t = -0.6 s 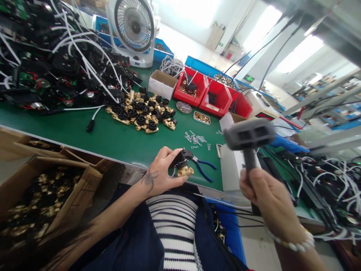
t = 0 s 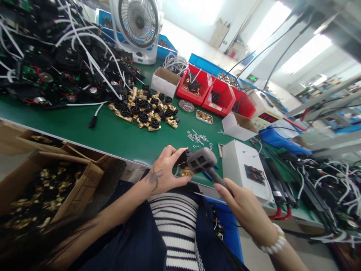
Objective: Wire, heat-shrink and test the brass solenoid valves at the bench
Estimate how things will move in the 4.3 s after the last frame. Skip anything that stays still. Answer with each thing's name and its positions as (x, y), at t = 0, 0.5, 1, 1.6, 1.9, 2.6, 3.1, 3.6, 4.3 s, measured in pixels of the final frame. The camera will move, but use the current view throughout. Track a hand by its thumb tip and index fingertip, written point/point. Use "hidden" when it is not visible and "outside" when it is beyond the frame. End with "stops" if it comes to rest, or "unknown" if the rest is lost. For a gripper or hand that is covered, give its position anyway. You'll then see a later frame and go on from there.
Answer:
black actuator with brass valve and cable: (183, 162) (187, 161) (186, 161) (188, 162) (189, 167) (189, 162) stops
dark gray mallet: (209, 169) (267, 156) (218, 164) (229, 154) (197, 157) (213, 169) (233, 165) (252, 161) (215, 159)
left hand: (189, 175)/(188, 150) (190, 175)/(189, 149) (190, 175)/(190, 150) (191, 175)/(186, 155) (191, 176)/(189, 159) (191, 175)/(185, 165) stops
right hand: (227, 179)/(237, 196) (245, 174)/(242, 191) (232, 177)/(236, 192) (209, 177)/(208, 167) (193, 179)/(189, 165) (230, 181)/(236, 193) (235, 177)/(238, 192) (235, 175)/(238, 190) (201, 175)/(206, 175)

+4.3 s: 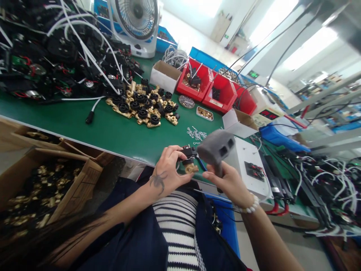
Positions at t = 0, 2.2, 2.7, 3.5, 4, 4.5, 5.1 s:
dark gray mallet: (217, 157) hidden (223, 158) (249, 151) (208, 161) (234, 152) (211, 162)

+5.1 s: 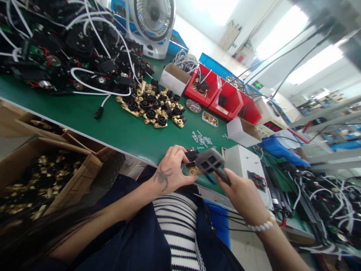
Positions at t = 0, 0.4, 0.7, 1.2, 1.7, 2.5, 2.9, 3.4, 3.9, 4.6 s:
black actuator with brass valve and cable: (191, 160) (194, 160) (193, 161) (190, 164) (191, 161) (193, 160) (192, 159) (193, 161) (190, 150) (240, 195)
dark gray mallet: (215, 168) (227, 166) (218, 167) (204, 160) (213, 164) (245, 163) (229, 165) (210, 124) (203, 124) (203, 124)
left hand: (194, 174)/(188, 163) (194, 173)/(188, 164) (193, 173)/(188, 163) (194, 172)/(188, 162) (193, 174)/(187, 164) (194, 173)/(188, 163) (192, 173)/(187, 163) (192, 175)/(189, 163) (190, 167)/(183, 151) (227, 199)/(233, 204)
right hand: (218, 171)/(225, 182) (219, 170)/(224, 182) (211, 172)/(218, 181) (197, 173)/(195, 164) (211, 175)/(211, 175) (227, 167)/(227, 179) (223, 168)/(222, 180) (213, 127)/(213, 125) (209, 136)/(208, 125) (257, 208)/(254, 172)

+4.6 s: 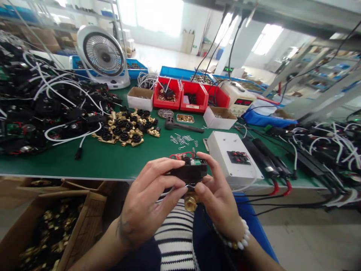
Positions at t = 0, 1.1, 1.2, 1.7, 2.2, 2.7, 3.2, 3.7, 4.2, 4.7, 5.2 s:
black actuator with brass valve and cable: (188, 177) (168, 163) (168, 163) (167, 164) (168, 165) (167, 162) (174, 161) (194, 173) (192, 170) (181, 177) (183, 184)
blue-handled pliers: hidden (192, 160) (197, 156) (207, 155) (184, 166) (183, 162) (194, 162) stops
left hand: (180, 185)/(183, 187) (174, 175)/(163, 167) (174, 175)/(163, 167) (174, 175)/(163, 168) (173, 176)/(163, 169) (173, 175)/(162, 167) (178, 177)/(168, 161) (185, 183)/(189, 183) (184, 176)/(180, 158) (192, 192)/(175, 164) (193, 204)/(180, 168)
right hand: (197, 182)/(199, 154) (194, 161)/(194, 167) (193, 162)/(196, 165) (197, 163)/(194, 160) (195, 168)/(189, 164) (193, 166)/(187, 161) (190, 158)/(191, 145) (201, 181)/(201, 152) (197, 177)/(200, 152) (220, 137)/(221, 134) (219, 137)/(222, 138)

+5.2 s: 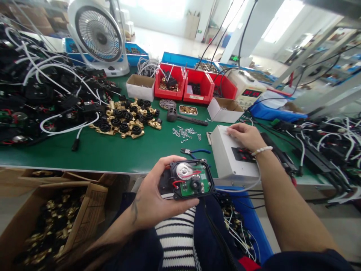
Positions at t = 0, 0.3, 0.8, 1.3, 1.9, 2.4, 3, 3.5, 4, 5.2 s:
black actuator with brass valve and cable: (187, 181) (191, 191) (194, 196) (186, 172) (183, 172) (183, 171) (184, 171) (184, 170) (182, 169) (180, 168)
left hand: (198, 202)/(184, 163) (200, 212)/(189, 169) (200, 215)/(190, 172) (182, 166)/(186, 161) (175, 158)/(186, 160) (175, 158)/(188, 161) (174, 159)/(186, 160) (168, 157)/(184, 160) (166, 156)/(184, 163) (167, 156)/(182, 157)
right hand: (225, 131)/(227, 132) (226, 129)/(228, 133) (228, 127)/(228, 132) (228, 127)/(229, 134) (227, 126)/(229, 134) (229, 127)/(229, 134) (230, 128)/(229, 134) (230, 121)/(230, 134) (229, 122)/(229, 134) (228, 130)/(229, 132)

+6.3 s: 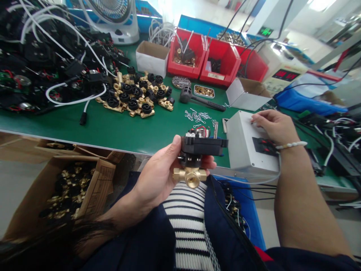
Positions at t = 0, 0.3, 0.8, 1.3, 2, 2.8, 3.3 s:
black actuator with brass valve and cable: (199, 153) (198, 153) (173, 162) (177, 163) (181, 162) (186, 153) (184, 139)
left hand: (180, 134)/(205, 147) (179, 137)/(204, 147) (185, 154)/(200, 154) (188, 153)/(204, 156) (185, 147)/(211, 153) (178, 144)/(203, 146) (188, 137)/(174, 119)
right hand: (252, 117)/(253, 119) (252, 117)/(253, 119) (249, 119)/(250, 119) (257, 113)/(252, 117) (256, 111)/(252, 118) (262, 110)/(257, 114) (250, 160)/(245, 163)

